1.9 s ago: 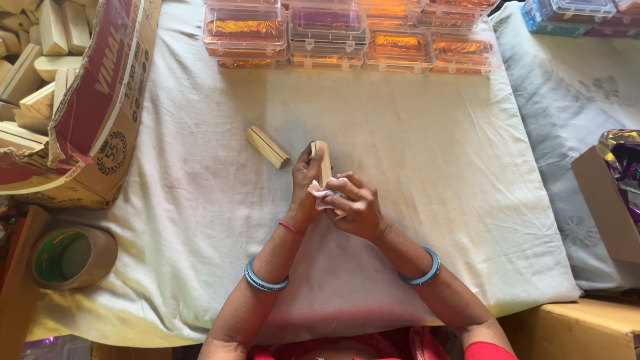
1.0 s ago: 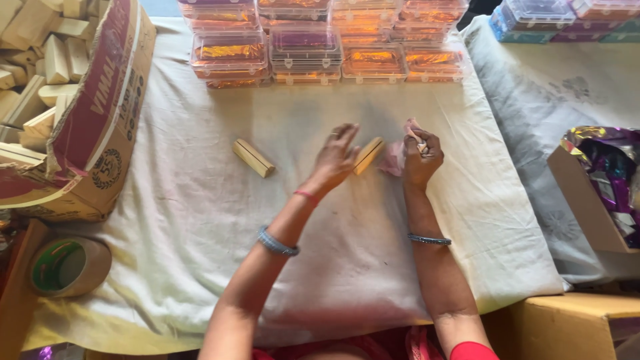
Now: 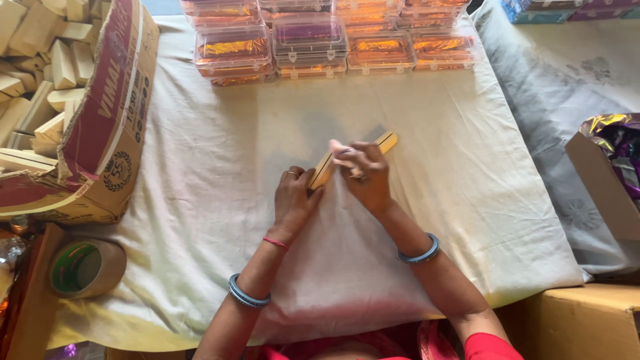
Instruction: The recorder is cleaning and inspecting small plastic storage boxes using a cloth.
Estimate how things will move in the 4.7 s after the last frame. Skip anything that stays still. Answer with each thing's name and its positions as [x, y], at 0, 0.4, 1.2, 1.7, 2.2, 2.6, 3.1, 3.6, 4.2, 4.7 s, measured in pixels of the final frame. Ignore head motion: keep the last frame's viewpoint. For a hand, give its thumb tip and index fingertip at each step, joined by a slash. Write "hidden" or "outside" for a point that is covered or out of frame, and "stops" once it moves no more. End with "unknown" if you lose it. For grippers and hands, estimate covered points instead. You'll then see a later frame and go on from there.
slotted wooden block: [323, 170] [317, 170] [314, 165] [315, 172] [316, 175] [312, 174] [316, 173] [303, 170] [312, 190] [307, 181]
pink cloth: [344, 157] [313, 175] [313, 163] [317, 168] [300, 177] [323, 173] [336, 171] [298, 187] [334, 183] [322, 177]
left hand: [322, 190]/[314, 171] [316, 194]/[299, 162] [309, 187]/[296, 158] [311, 187]/[299, 165] [296, 171]/[314, 185] [302, 178]/[314, 180] [303, 181]/[316, 175] [296, 176]/[306, 183] [303, 175]/[315, 192] [296, 173]/[315, 193]
right hand: [343, 160]/[343, 153] [316, 190]/[305, 178] [315, 181]/[306, 162] [321, 179]/[314, 163] [308, 191]/[298, 174] [327, 173]/[320, 160] [341, 160]/[334, 146] [300, 204]/[294, 184] [331, 171]/[327, 163] [328, 166]/[325, 151]

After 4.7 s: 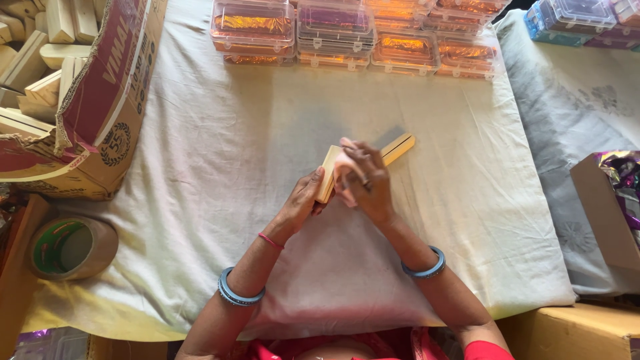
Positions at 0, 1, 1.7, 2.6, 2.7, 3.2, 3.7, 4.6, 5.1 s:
slotted wooden block: [328, 174] [311, 163] [320, 166] [317, 168] [313, 164] [326, 178] [323, 176] [316, 165] [312, 170]
pink cloth: [346, 173] [319, 188] [317, 185] [321, 181] [311, 195] [329, 177] [338, 179] [329, 195] [357, 175]
left hand: [317, 165]/[332, 188] [293, 156]/[317, 166] [306, 160]/[319, 179] [308, 160]/[327, 168] [298, 157]/[316, 163] [323, 171]/[332, 172] [316, 164]/[332, 169] [309, 163]/[320, 161] [307, 160]/[326, 159]
right hand: [354, 162]/[352, 146] [326, 198]/[314, 184] [319, 198]/[312, 182] [324, 187]/[322, 163] [319, 204]/[308, 181] [332, 183]/[327, 169] [343, 170]/[341, 150] [328, 195]/[329, 186] [372, 153]/[371, 153]

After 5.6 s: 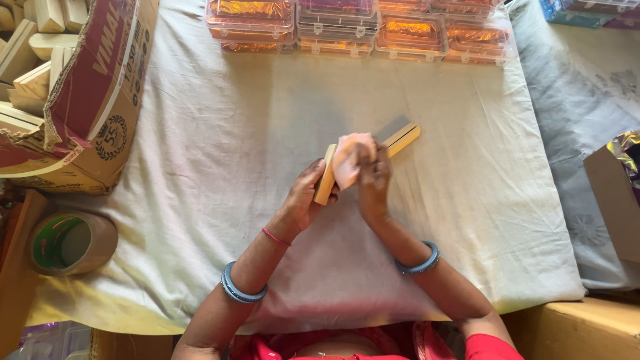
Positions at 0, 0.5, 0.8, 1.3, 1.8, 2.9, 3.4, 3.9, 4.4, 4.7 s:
slotted wooden block: [326, 174] [313, 161] [320, 184] [312, 172] [320, 181] [296, 168] [337, 165] [316, 155] [326, 156] [341, 173]
pink cloth: [351, 159] [305, 195] [336, 163] [332, 168] [333, 173] [305, 212] [358, 152] [331, 181] [365, 159] [370, 147]
left hand: [321, 160]/[336, 164] [298, 155]/[322, 165] [314, 159]/[335, 170] [306, 154]/[324, 164] [317, 161]/[332, 157] [287, 157]/[309, 151] [335, 140]/[343, 148] [305, 138]/[313, 134] [316, 135]/[331, 137] [349, 163]/[357, 155]
right hand: [369, 148]/[364, 145] [308, 206]/[304, 185] [326, 176]/[334, 155] [336, 172]/[332, 157] [324, 183]/[328, 168] [307, 220]/[291, 210] [355, 158]/[361, 135] [325, 189]/[319, 178] [358, 158]/[359, 144] [369, 148]/[372, 135]

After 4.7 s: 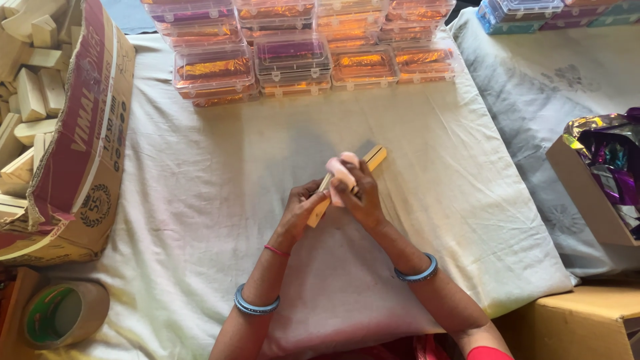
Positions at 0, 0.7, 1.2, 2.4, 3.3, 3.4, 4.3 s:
slotted wooden block: [371, 161] [371, 161] [371, 161] [371, 161] [385, 174] [383, 185] [371, 189]
slotted wooden block: [321, 202] [300, 190] [322, 206] [318, 200] [378, 161] [378, 172] [370, 172]
pink cloth: [341, 174] [308, 221] [341, 177] [379, 168] [438, 167] [438, 166] [464, 192]
left hand: [326, 191]/[334, 182] [289, 178]/[299, 166] [311, 180]/[330, 174] [329, 189]/[323, 175] [371, 185]/[370, 152] [368, 196]/[372, 162] [286, 241]/[277, 207]
right hand: [341, 175]/[342, 163] [305, 229]/[302, 209] [330, 189]/[326, 175] [387, 162]/[390, 147] [443, 156]/[452, 147] [447, 156]/[455, 148] [457, 194]/[461, 186]

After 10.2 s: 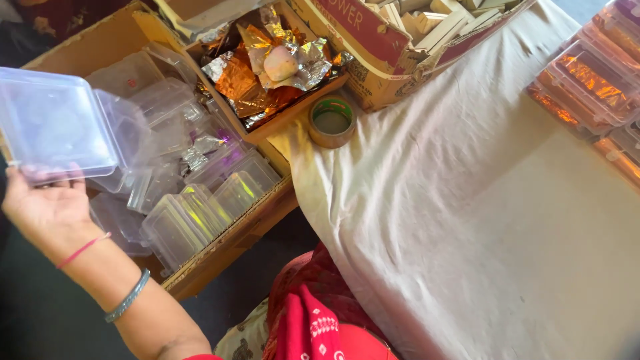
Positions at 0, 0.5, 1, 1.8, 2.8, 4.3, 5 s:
pink cloth: hidden outside outside outside [503, 259] [627, 273] [562, 252]
clear plastic hinged box: [70, 128] [295, 195] [567, 276] [544, 269] [556, 257] [555, 292] [550, 283]

